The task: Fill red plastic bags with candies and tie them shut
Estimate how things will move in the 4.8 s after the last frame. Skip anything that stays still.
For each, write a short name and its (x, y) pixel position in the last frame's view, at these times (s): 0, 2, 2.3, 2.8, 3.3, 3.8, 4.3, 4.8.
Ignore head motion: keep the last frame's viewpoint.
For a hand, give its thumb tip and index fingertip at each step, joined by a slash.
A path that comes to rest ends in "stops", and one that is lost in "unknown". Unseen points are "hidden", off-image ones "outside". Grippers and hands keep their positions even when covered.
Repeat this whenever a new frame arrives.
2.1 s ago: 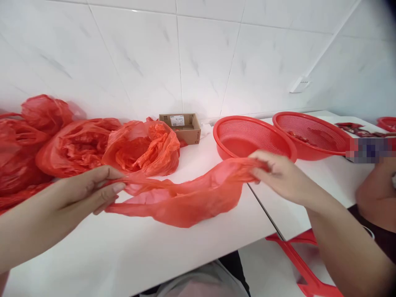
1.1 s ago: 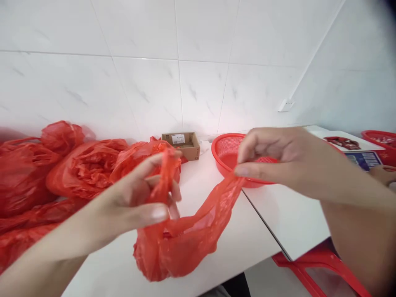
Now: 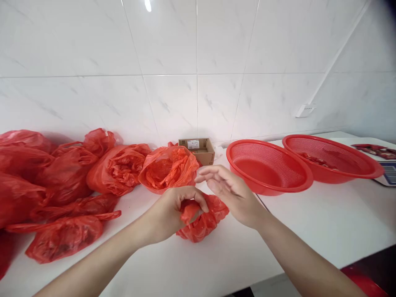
red plastic bag: (202, 219) (229, 211) (221, 215) (221, 215) (222, 215) (221, 215) (212, 214) (206, 217)
left hand: (191, 214)/(204, 214) (220, 199)/(216, 196) (213, 196)/(215, 198) (212, 197)/(214, 198) (213, 195)/(213, 198) (213, 195)/(214, 196) (194, 201)/(199, 204) (177, 209)/(182, 213)
right hand: (208, 186)/(199, 181) (176, 245)/(171, 214) outside outside outside outside (225, 197)/(227, 203) (223, 199)/(226, 204)

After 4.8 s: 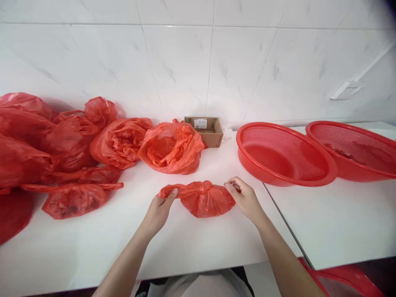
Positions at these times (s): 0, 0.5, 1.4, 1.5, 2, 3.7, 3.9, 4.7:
red plastic bag: (205, 200) (215, 206) (216, 204) (215, 204) (213, 191) (203, 203) (153, 230) hidden
left hand: (176, 189)/(181, 194) (212, 204)/(215, 196) (211, 203)/(206, 188) (211, 202)/(205, 188) (211, 187)/(208, 178) (202, 196)/(196, 197) (164, 204)/(159, 207) unknown
right hand: (226, 184)/(228, 189) (226, 198)/(227, 200) (230, 192)/(232, 196) (230, 190)/(231, 194) (229, 183)/(227, 183) (227, 186)/(228, 184) (227, 187)/(228, 186) (227, 187)/(228, 187)

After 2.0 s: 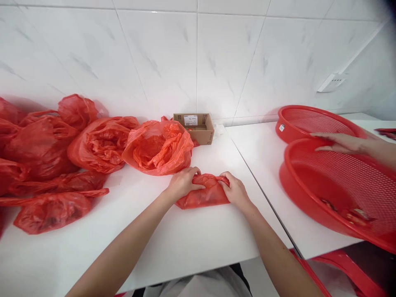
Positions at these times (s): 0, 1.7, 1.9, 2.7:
red plastic bag: (204, 191) (193, 206) (137, 241) hidden
left hand: (203, 187)/(200, 177) (193, 198)/(187, 198) (151, 210)/(146, 213) unknown

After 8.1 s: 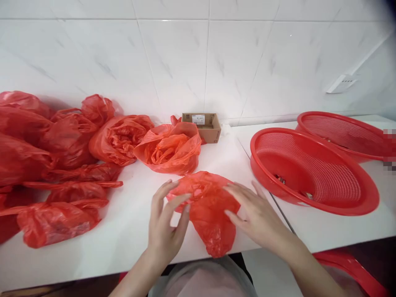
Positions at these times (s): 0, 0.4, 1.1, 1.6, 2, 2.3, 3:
red plastic bag: (207, 208) (212, 217) (229, 214) (225, 198) (216, 202) (219, 204) (220, 202)
handful of wrapped candies: (306, 196) (306, 196) (292, 185) (270, 166) (228, 197) (227, 205) (227, 205)
left hand: (185, 204)/(188, 194) (186, 198)/(190, 186) (201, 207)/(197, 185) (204, 200)/(194, 179) (195, 212)/(186, 186) (196, 216)/(187, 188) (197, 213)/(187, 190)
right hand: (230, 210)/(223, 192) (246, 240)/(239, 253) (277, 169)/(281, 166) (267, 157)/(264, 163) (225, 190)/(229, 193) (232, 186)/(227, 176) (285, 180)/(291, 181)

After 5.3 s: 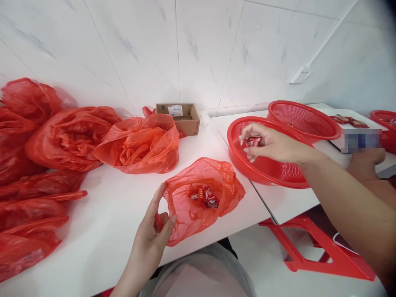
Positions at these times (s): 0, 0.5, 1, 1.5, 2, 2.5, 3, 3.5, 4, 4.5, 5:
red plastic bag: (201, 198) (198, 201) (198, 197) (198, 197) (196, 197) (201, 200) (187, 191) (180, 185) (188, 189) (189, 193) (182, 176)
red plastic colander: (274, 153) (274, 153) (290, 159) (263, 141) (256, 134) stops
red wrapped candy packet: (254, 142) (206, 190) (206, 190) (206, 190) (206, 190) (206, 190) hidden hidden hidden hidden hidden
left hand: (177, 212)/(161, 187) (174, 214)/(159, 189) (181, 205)/(165, 182) (169, 204)/(148, 182) (166, 210)/(164, 221) (160, 201)/(162, 211) (108, 183)/(119, 189) (75, 144)/(95, 162) (194, 174)/(187, 148) (182, 143)/(178, 167) (185, 153)/(190, 159)
right hand: (245, 151)/(239, 144) (222, 175)/(204, 159) (256, 201)/(242, 188) (251, 163)/(238, 155) (227, 192)/(217, 188) (240, 189)/(248, 187) (264, 151)/(254, 154) unknown

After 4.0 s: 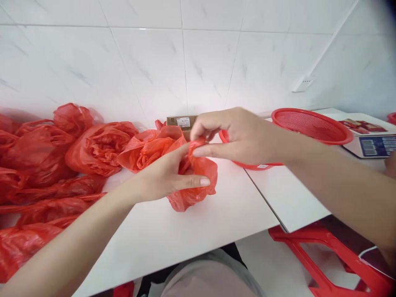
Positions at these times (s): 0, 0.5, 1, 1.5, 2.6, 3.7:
red plastic bag: (193, 181) (194, 189) (189, 174) (193, 183) (198, 194) (197, 195)
left hand: (198, 171)/(192, 152) (189, 148)/(186, 167) (191, 156)/(195, 161) (176, 170)/(192, 162) (178, 190)/(188, 186) (174, 196)/(176, 204)
right hand: (200, 150)/(193, 149) (206, 148)/(202, 146) (194, 177)/(182, 158) (193, 163)/(184, 165) (206, 171)/(206, 174) (215, 168)/(215, 169)

